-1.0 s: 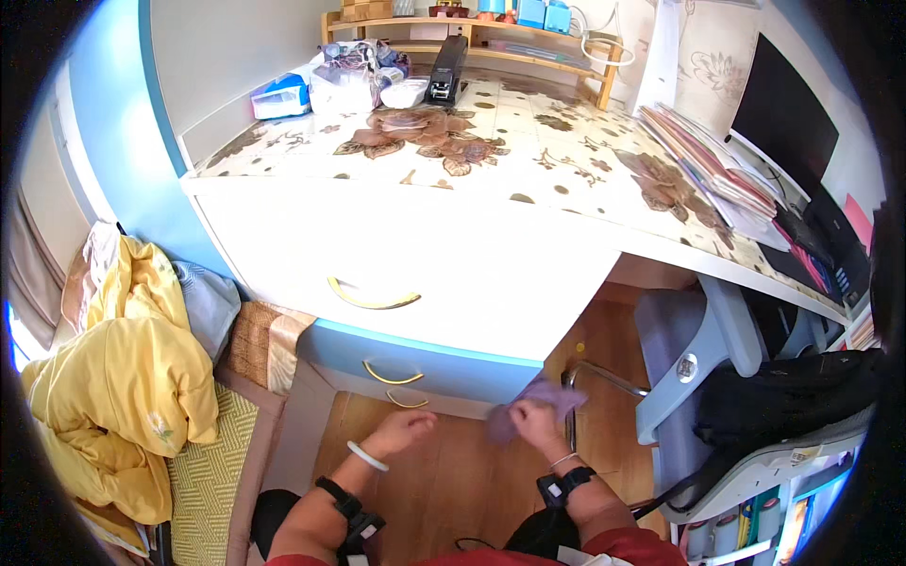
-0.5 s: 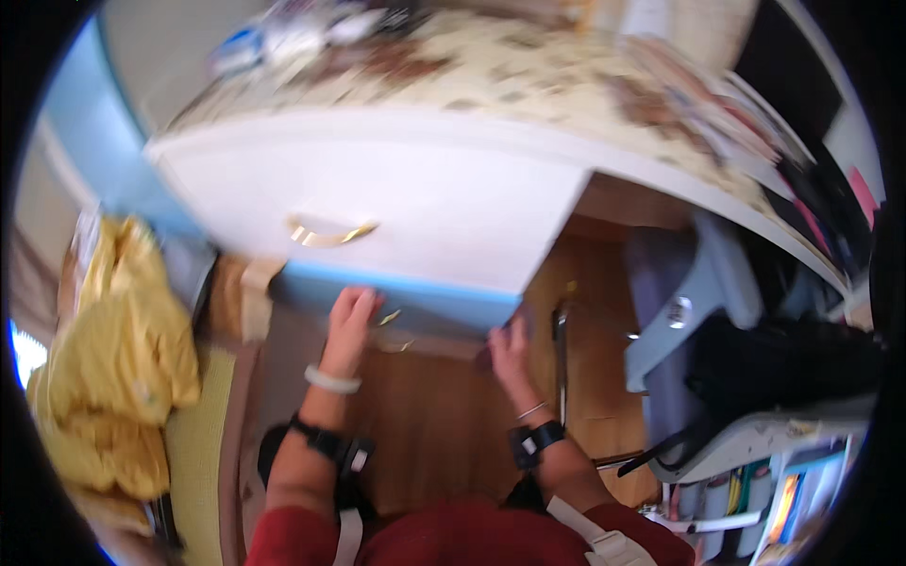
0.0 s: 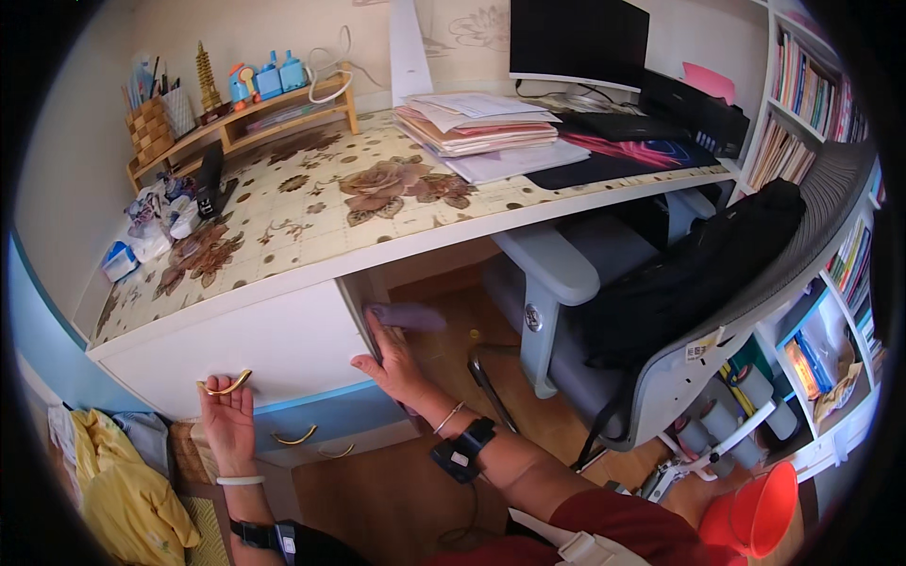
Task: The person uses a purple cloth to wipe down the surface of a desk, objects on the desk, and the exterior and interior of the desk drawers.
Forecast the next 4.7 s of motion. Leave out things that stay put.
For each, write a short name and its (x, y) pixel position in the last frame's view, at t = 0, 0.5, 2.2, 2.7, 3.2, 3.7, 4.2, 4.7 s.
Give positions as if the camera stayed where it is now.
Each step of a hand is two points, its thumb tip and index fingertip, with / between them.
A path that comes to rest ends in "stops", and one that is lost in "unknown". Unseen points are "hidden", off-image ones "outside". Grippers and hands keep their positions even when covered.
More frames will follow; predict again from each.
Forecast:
purple cloth: (401, 320) (388, 365) (358, 405) (380, 447) (133, 400) (64, 417) (108, 368) (508, 445)
large white drawer with gold handle: (238, 361) (239, 367) (235, 455) (230, 448) (195, 450) (199, 443) (174, 472) (202, 409)
left hand: (203, 388)/(213, 378) (207, 393)/(219, 389) (197, 490)/(207, 489) (196, 485)/(210, 486) (166, 468)/(181, 475) (148, 475)/(167, 465) (136, 459)/(159, 456) (149, 406)/(167, 398)
right hand: (350, 360)/(370, 310) (357, 398)/(368, 333) (378, 408)/(366, 374) (359, 454)/(360, 425) (135, 440)/(130, 426) (52, 383)/(57, 378) (117, 359)/(122, 361) (457, 419)/(464, 417)

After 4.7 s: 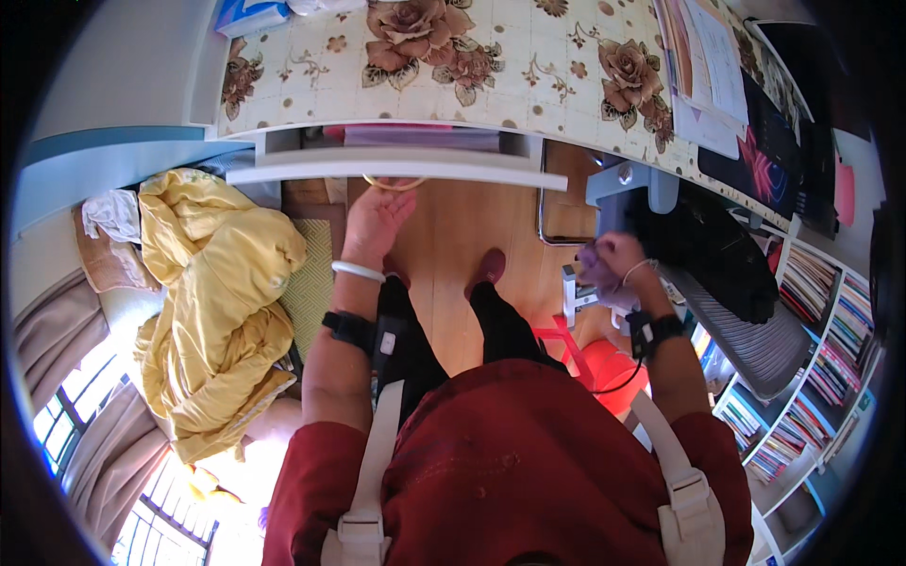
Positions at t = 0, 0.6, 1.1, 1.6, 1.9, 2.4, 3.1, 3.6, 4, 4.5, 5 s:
purple cloth: (606, 273) (478, 253) (435, 191) (495, 262) (520, 282) (511, 189) (404, 163) (475, 305) (435, 209) (406, 181) (412, 190)
large white drawer with gold handle: (396, 168) (398, 121) stops
blue drawer with gold handle: hidden (385, 165) (385, 165) (385, 165) (392, 143) (402, 143) (416, 144) (403, 139) stops
small white drawer with gold handle: hidden hidden hidden (415, 147) (415, 147) (415, 147) (415, 147) (415, 147) (415, 147) (424, 145) (437, 152)
left hand: (385, 195)/(391, 178) (371, 193)/(371, 166) (248, 451)/(256, 419) (388, 169)/(392, 166) (398, 147)/(399, 145) (388, 151)/(395, 154) (388, 149)/(401, 151) (388, 154)/(391, 148) (390, 182)/(391, 168) (395, 252)/(393, 241) (394, 248)/(393, 238)
right hand: (594, 250)/(594, 247) (460, 223)/(460, 208) (423, 152)/(431, 150) (497, 278)/(494, 262) (530, 287)/(528, 278) (517, 177)/(523, 167) (412, 154)/(407, 146) (467, 285)/(464, 280) (426, 207)/(425, 185) (397, 171)/(403, 153) (401, 177)/(408, 163)

